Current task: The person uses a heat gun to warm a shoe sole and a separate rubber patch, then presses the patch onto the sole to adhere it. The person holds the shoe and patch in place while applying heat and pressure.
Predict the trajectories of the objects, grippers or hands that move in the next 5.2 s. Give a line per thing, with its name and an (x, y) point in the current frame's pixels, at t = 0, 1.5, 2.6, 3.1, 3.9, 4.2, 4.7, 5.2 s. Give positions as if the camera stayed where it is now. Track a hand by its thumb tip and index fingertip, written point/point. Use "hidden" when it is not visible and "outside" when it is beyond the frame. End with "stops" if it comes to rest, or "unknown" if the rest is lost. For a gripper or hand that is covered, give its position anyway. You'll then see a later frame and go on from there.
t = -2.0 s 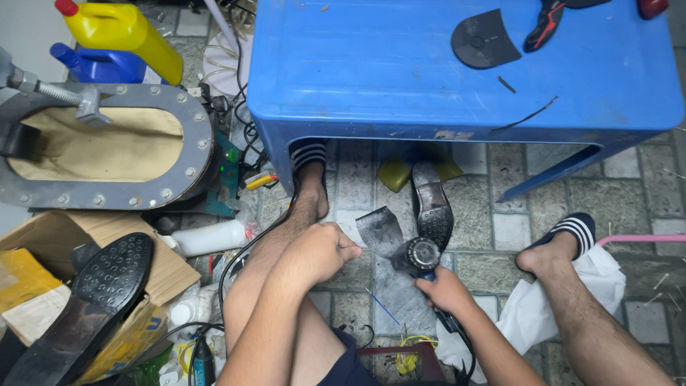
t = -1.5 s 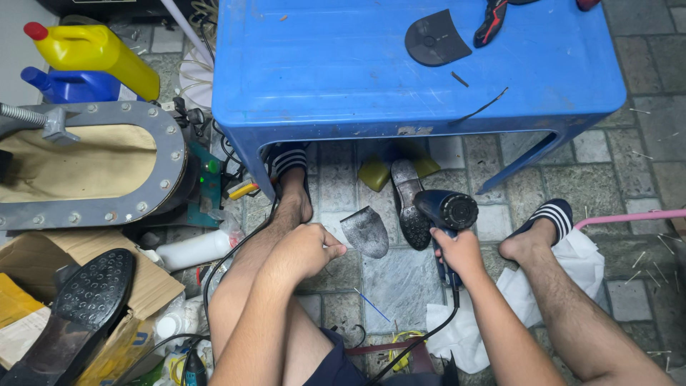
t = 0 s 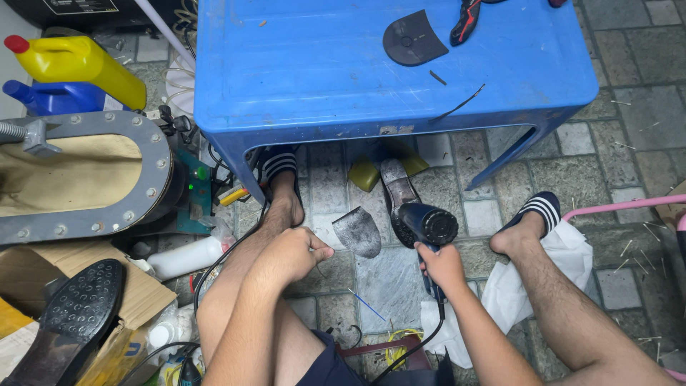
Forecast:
dark blue heat gun: (428, 227) (460, 240) (425, 264) (452, 239) (438, 249) (446, 252) (433, 219) (414, 253)
right hand: (416, 245)/(421, 258) (446, 253)/(445, 257) (414, 279)/(419, 286) (436, 252)/(436, 259) (430, 265)/(431, 274) (435, 265)/(436, 273) (421, 237)/(424, 245) (405, 271)/(413, 274)

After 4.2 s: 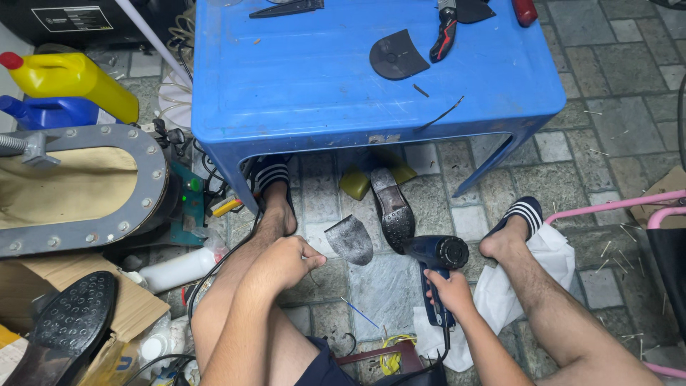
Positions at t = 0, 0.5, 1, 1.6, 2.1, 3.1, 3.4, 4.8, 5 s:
dark blue heat gun: (437, 256) (424, 225) (406, 258) (438, 266) (441, 230) (425, 268) (442, 249) (439, 265) (443, 254)
right hand: (427, 270)/(429, 277) (413, 242)/(416, 250) (398, 276)/(406, 279) (424, 278)/(426, 283) (427, 244)/(429, 252) (414, 282)/(421, 288) (429, 263)/(431, 271) (426, 279)/(427, 286) (429, 271)/(429, 274)

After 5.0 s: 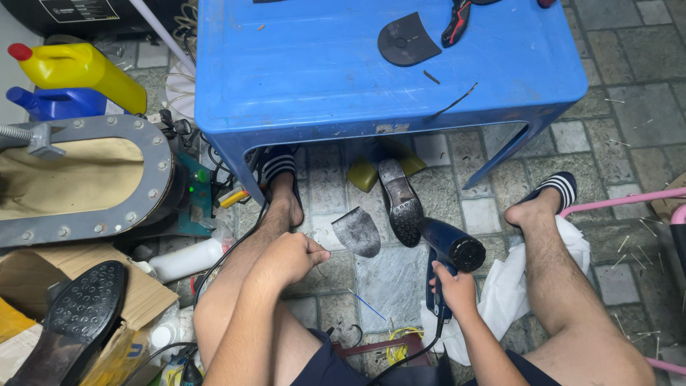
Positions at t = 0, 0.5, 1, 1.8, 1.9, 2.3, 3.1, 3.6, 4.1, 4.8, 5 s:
dark blue heat gun: (450, 248) (449, 249) (446, 252) (419, 231) (416, 234) (415, 248) (440, 261) (451, 245) (450, 226) (421, 224) (416, 226)
right hand: (435, 265)/(435, 267) (434, 266)/(435, 271) (429, 267)/(429, 271) (408, 248)/(410, 257) (405, 252)/(408, 261) (404, 266)/(407, 274) (427, 273)/(428, 279) (436, 257)/(437, 264) (435, 238)/(435, 245) (409, 239)/(412, 246) (405, 243)/(407, 250)

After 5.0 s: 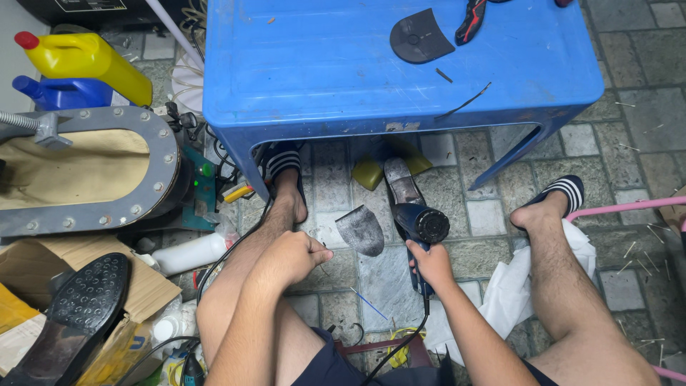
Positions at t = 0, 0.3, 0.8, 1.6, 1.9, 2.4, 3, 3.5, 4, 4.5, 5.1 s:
dark blue heat gun: (420, 226) (419, 234) (429, 258) (452, 247) (455, 230) (437, 223) (418, 231) (434, 261) (456, 258) (456, 257) (458, 263)
left hand: (332, 257)/(325, 258) (332, 257)/(324, 260) (332, 257)/(325, 258) (333, 257)/(325, 260) (333, 258)/(324, 259) (332, 258)/(324, 258) (331, 258)/(324, 257) (351, 232)/(348, 228) (406, 219)/(408, 224) (406, 223)/(412, 225) (406, 218)/(386, 215)
right hand: (408, 242)/(410, 250) (407, 253)/(410, 261) (416, 273)/(418, 280) (436, 258)/(436, 265) (438, 240)/(438, 248) (422, 235)/(422, 245) (405, 247)/(407, 256) (419, 274)/(423, 281) (439, 274)/(438, 278) (440, 274)/(438, 281) (441, 278)/(440, 287)

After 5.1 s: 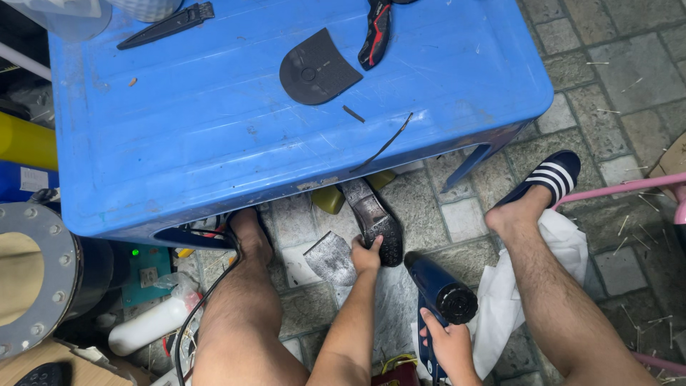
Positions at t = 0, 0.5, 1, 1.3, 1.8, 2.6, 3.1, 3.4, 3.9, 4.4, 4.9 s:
dark blue heat gun: (439, 291) (433, 293) (427, 297) (423, 293) (438, 302) (438, 276) (380, 261) (331, 253) (351, 263) (346, 264) (323, 266)
left hand: (381, 237)/(359, 235) (377, 244)/(360, 235) (372, 244)/(359, 234) (364, 264)/(363, 270) (398, 255)/(398, 256) (384, 233)/(392, 236) (294, 224)/(300, 227) (270, 259)/(277, 260) (294, 256)/(302, 257) (297, 260)/(304, 259) (284, 263)/(290, 260)
right hand: (422, 313)/(423, 320) (419, 313)/(419, 320) (413, 317)/(413, 326) (408, 314)/(409, 326) (422, 320)/(421, 331) (419, 296)/(418, 299) (368, 283)/(372, 292) (322, 277)/(329, 281) (341, 288)/(352, 287) (339, 286)/(348, 285) (320, 290)/(330, 292)

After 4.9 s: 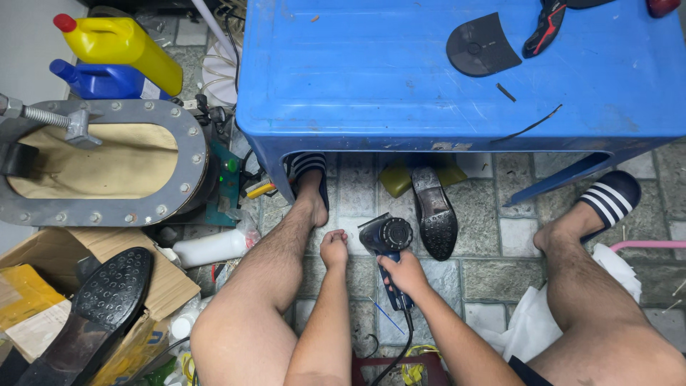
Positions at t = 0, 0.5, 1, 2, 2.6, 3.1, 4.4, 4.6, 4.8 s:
dark blue heat gun: (386, 238) (411, 255) (408, 246) (391, 235) (401, 248) (465, 311) (471, 286) stops
rubber sole patch: (367, 229) (367, 229) (367, 229) (367, 229) (367, 229) (367, 229) (470, 280) (493, 288) (498, 302)
left hand: (337, 231)/(343, 230) (344, 230)/(350, 229) (344, 232)/(350, 230) (339, 229)/(345, 227) (343, 229)/(349, 228) (362, 235)/(349, 236) (425, 213)/(402, 213) (432, 218)/(404, 216) (433, 219)/(412, 215)
right hand: (379, 258)/(386, 263) (402, 271)/(412, 274) (402, 265)/(410, 265) (386, 252)/(392, 256) (406, 277)/(408, 264) (443, 328)/(466, 310) (486, 280)/(485, 269) (522, 286)/(518, 275) (531, 291)/(526, 281)

